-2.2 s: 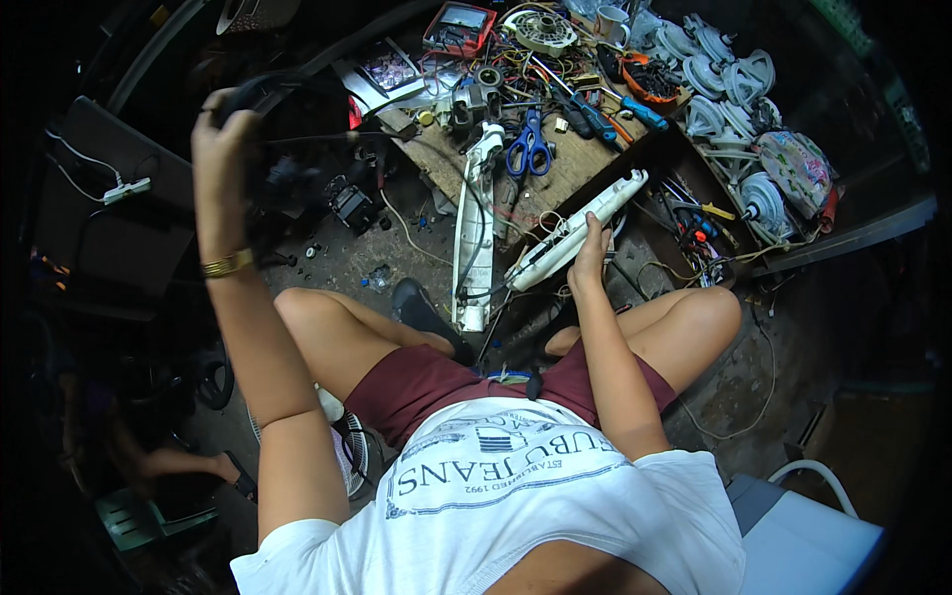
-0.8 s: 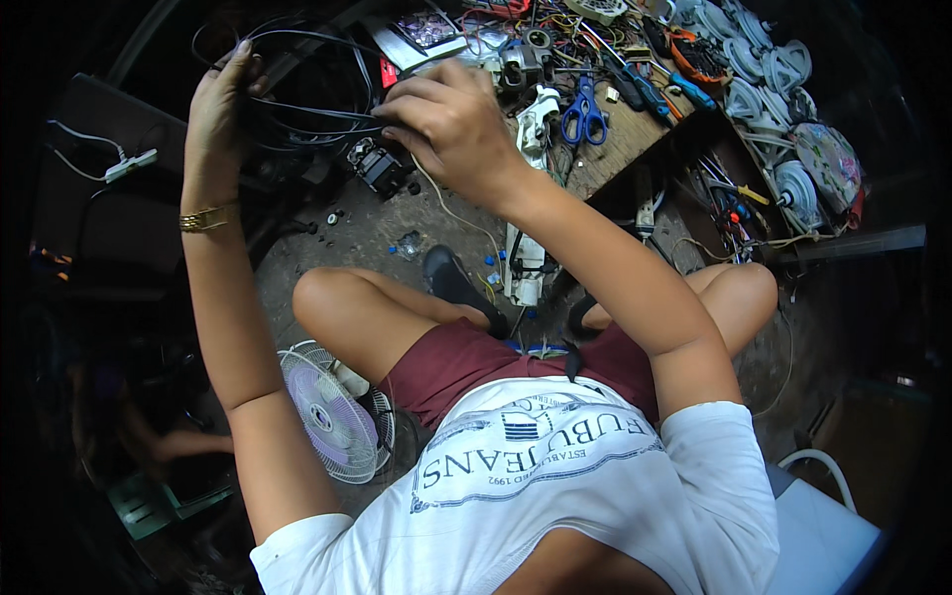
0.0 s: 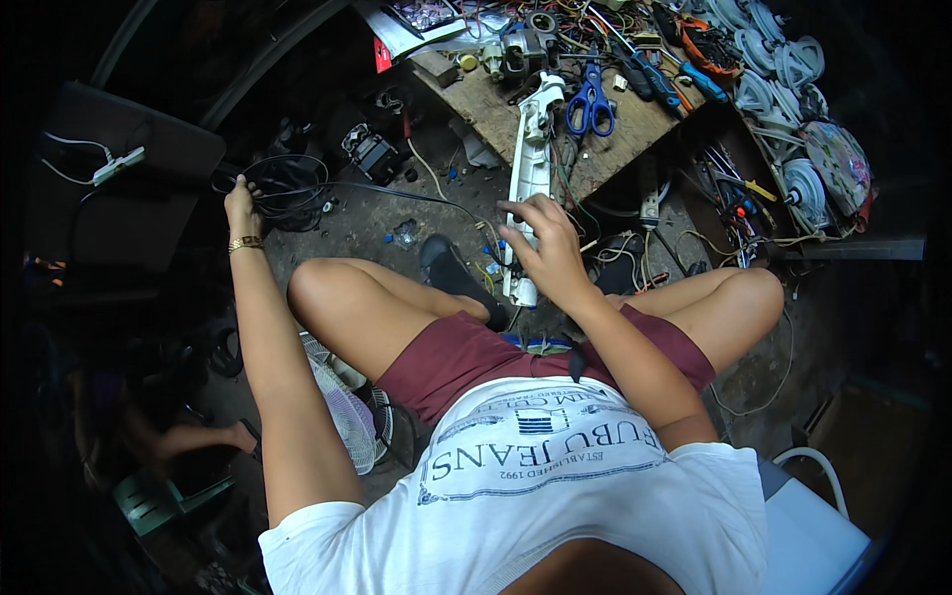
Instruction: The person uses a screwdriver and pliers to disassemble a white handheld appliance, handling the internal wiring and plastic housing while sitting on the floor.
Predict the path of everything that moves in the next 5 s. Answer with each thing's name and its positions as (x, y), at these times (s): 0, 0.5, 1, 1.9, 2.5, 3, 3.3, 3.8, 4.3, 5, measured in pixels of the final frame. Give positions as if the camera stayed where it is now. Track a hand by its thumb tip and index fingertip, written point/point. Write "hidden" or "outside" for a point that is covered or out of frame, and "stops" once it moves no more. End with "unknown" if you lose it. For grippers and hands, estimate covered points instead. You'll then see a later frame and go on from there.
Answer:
white front housing with colored buttons: hidden hidden hidden hidden hidden hidden (582, 260) (621, 239) (592, 222) (549, 220)
black power cord: (295, 190) (305, 223) (356, 231) stops
left hand: (239, 172)/(247, 177) (259, 186)/(254, 196) (502, 262)/(495, 224) (520, 263)/(519, 259) (519, 265)/(516, 257) (523, 266)/(509, 254) (522, 264)/(511, 253) (559, 257)/(547, 207) (544, 206)/(504, 149) (516, 197)/(503, 177)
right hand: (503, 233)/(508, 221) (503, 274)/(507, 257) (524, 273)/(529, 259) (535, 274)/(536, 260) (534, 271)/(535, 265) (630, 237)/(620, 243) (584, 235)/(555, 236) (617, 258)/(618, 242) (584, 256)/(608, 220) (541, 246)/(568, 215)

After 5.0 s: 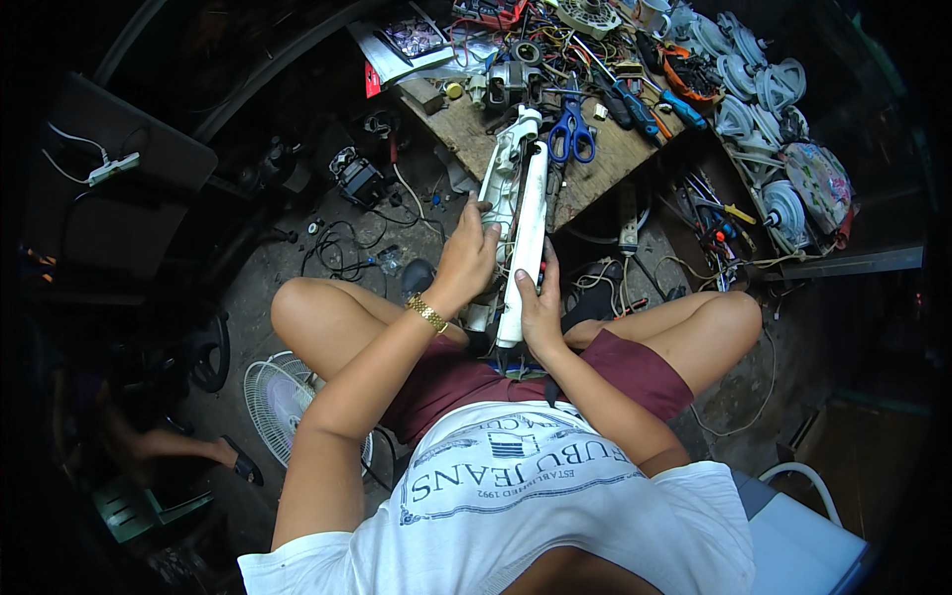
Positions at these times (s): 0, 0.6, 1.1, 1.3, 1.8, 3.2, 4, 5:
white front housing with colored buttons: (527, 247) (524, 238) (522, 238) (526, 239) (518, 234) (524, 230) (480, 213) (526, 226)
left hand: (495, 224)/(483, 204) (505, 225)/(488, 198) (519, 241)/(492, 187) (513, 245)/(502, 189) (503, 238)/(505, 195) (530, 232)/(497, 185) (454, 206)/(496, 202) (502, 225)/(509, 224)
right hand: (518, 272)/(546, 241) (505, 274)/(548, 239) (505, 279)/(545, 240) (506, 278)/(546, 240) (498, 277)/(538, 236) (538, 279)/(547, 265) (525, 261)/(533, 234) (505, 268)/(547, 243)

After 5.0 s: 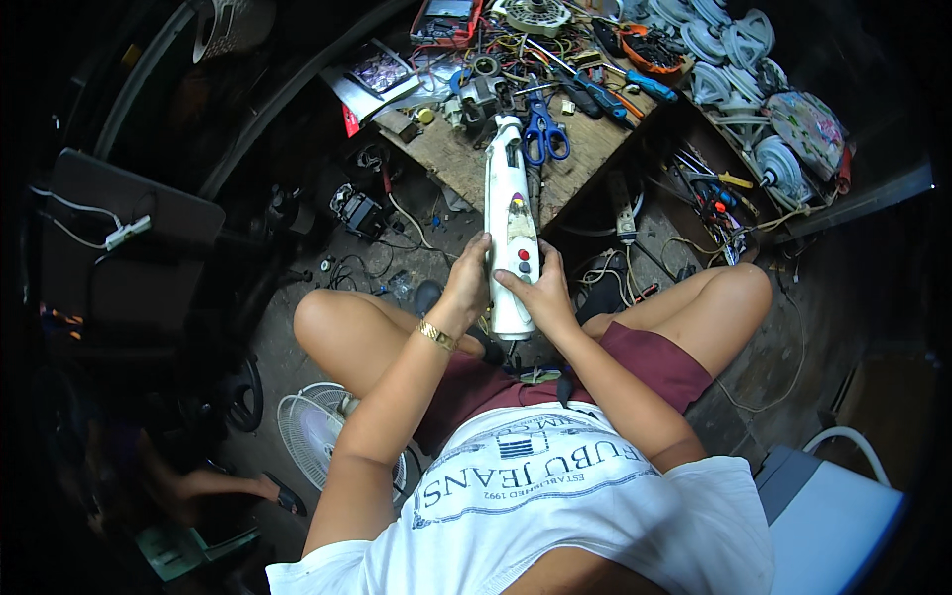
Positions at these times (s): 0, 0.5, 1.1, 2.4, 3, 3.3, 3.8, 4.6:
white front housing with colored buttons: (513, 232) (519, 233) (540, 238) (525, 237) (524, 237) (522, 235) (511, 239) (484, 241)
white ribbed rear housing: (489, 226) (494, 231) (514, 234) (500, 225) (500, 230) (499, 226) hidden hidden
left hand: (488, 235)/(498, 233) (491, 225)/(526, 237) (523, 247)/(530, 239) (499, 246)/(504, 232) (498, 248)/(493, 230) (512, 243)/(498, 230) (512, 242)/(503, 226) (474, 245)/(492, 234)
right hand: (497, 276)/(538, 245) (507, 274)/(533, 248) (537, 266)/(565, 224) (521, 274)/(549, 231) (513, 278)/(543, 235) (515, 276)/(544, 235) (511, 279)/(543, 249) (497, 278)/(506, 250)

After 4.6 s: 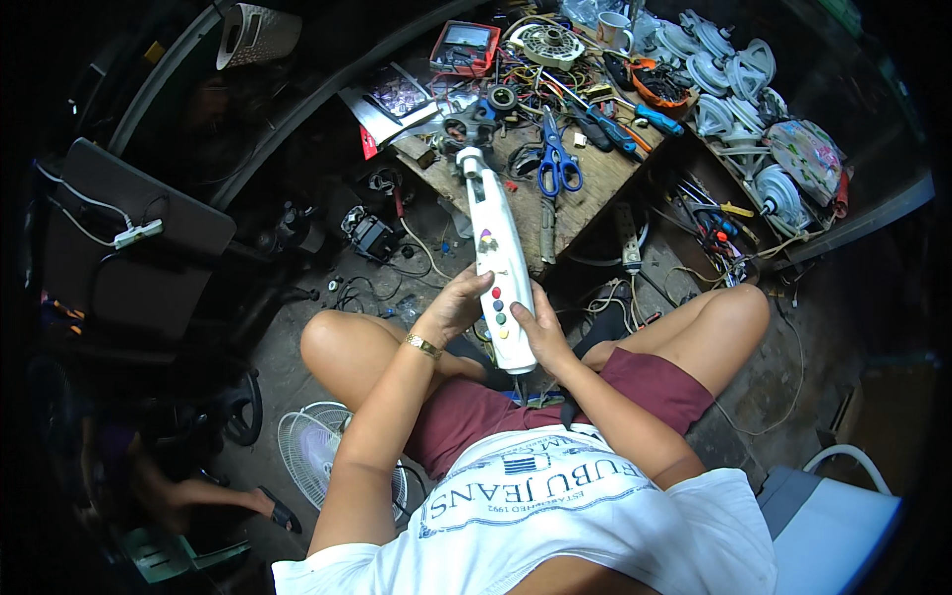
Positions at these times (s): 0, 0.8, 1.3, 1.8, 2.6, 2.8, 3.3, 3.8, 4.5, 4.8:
white front housing with colored buttons: (498, 268) (518, 276) (527, 274) (531, 271) (530, 270) (532, 269) (531, 269) (532, 268) (528, 268) (523, 266)
blue-handled scissors: (556, 159) (556, 159) (556, 159) (553, 156) (612, 214) (603, 209) (557, 202) (563, 193) (587, 167) (589, 176)
left hand: (490, 272)/(505, 262) (527, 290)/(509, 270) (535, 292)/(515, 271) (541, 292)/(519, 269) (542, 289)/(518, 268) (543, 287)/(521, 267) (542, 286)/(520, 267) (544, 287)/(520, 266) (536, 285)/(511, 265) (543, 306)/(493, 256)
right hand: (511, 304)/(518, 277) (531, 207)/(539, 199) (533, 203)/(544, 183) (562, 169)/(574, 152) (643, 250)/(636, 195) (620, 237)/(639, 195) (582, 196)/(597, 180) (582, 189)/(604, 164) (602, 170)/(626, 149) (609, 197)/(622, 188)

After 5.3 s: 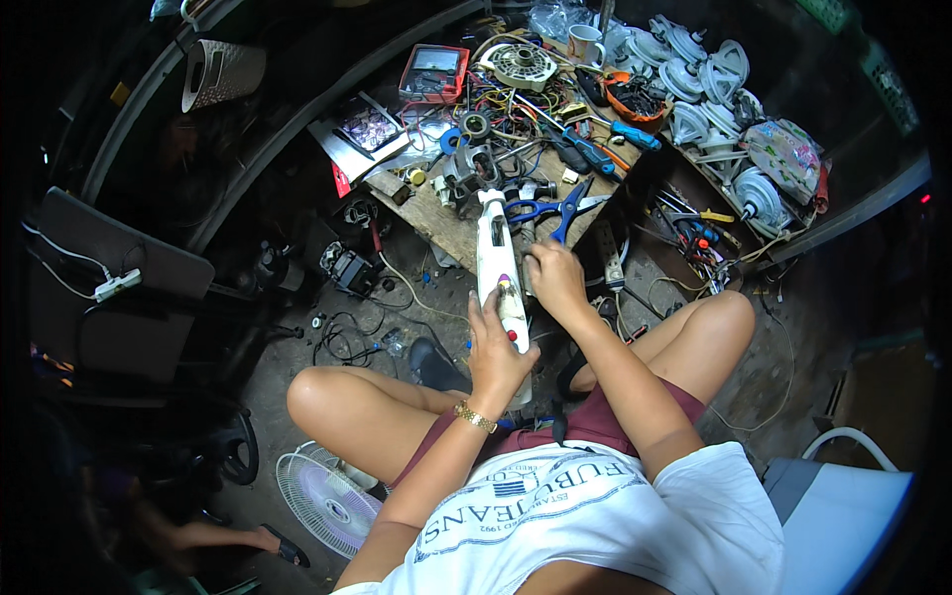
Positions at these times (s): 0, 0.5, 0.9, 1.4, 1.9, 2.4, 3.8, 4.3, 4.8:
white front housing with colored buttons: (501, 295) (500, 300) (497, 301) (498, 308) (479, 318) stops
left hand: (533, 347)/(493, 292) (523, 346)/(478, 291) (522, 346)/(481, 291) (517, 354)/(472, 297) (492, 354)/(452, 299) (499, 353)/(456, 298) (496, 350)/(457, 298) (498, 341)/(452, 299) (504, 344)/(452, 299)
right hand: (532, 261)/(531, 254) (518, 259)/(512, 256) (513, 262)/(507, 254) (513, 264)/(509, 256) (506, 268)/(507, 254) (510, 281)/(502, 268) (501, 323)/(496, 317) (506, 313)/(502, 304) (507, 267)/(514, 260)

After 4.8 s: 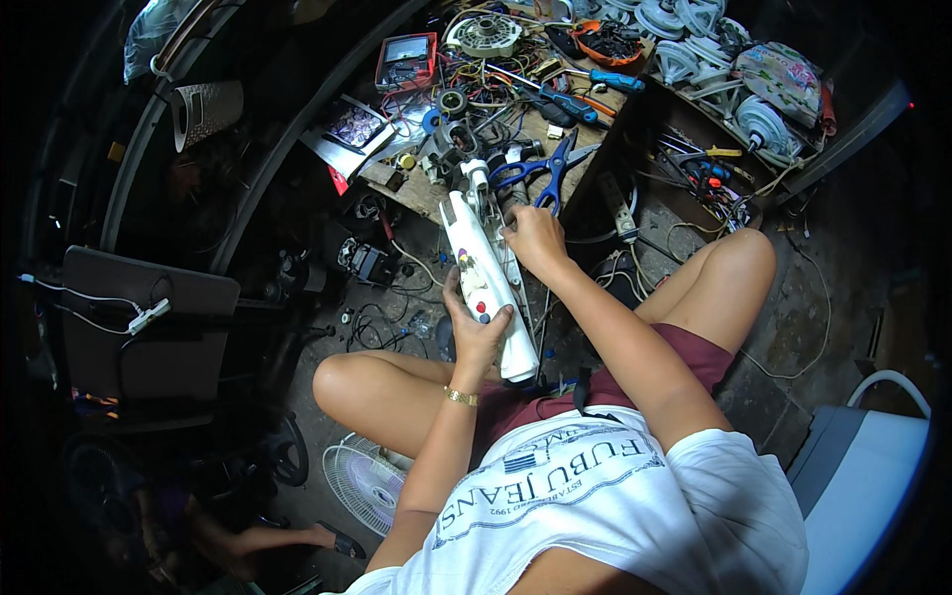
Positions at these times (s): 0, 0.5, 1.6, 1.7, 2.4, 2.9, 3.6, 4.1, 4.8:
white front housing with colored buttons: (482, 283) (483, 281) (492, 279) (492, 278) (500, 268) (502, 271) (513, 270) stops
left hand: (510, 308)/(455, 271) (512, 309)/(458, 271) (526, 313)/(468, 268) (527, 313)/(468, 268) (538, 312)/(489, 267) (515, 302)/(478, 266) (507, 282)/(483, 257) (500, 273)/(498, 253) (495, 271)/(508, 249)
right hand: (506, 232)/(513, 224) (502, 227)/(509, 220) (531, 273)/(517, 258) (532, 271)/(521, 254) (520, 283)/(523, 252) (520, 270)/(521, 248) (527, 262)/(529, 250) (513, 284)/(532, 235) (511, 286)/(529, 227)

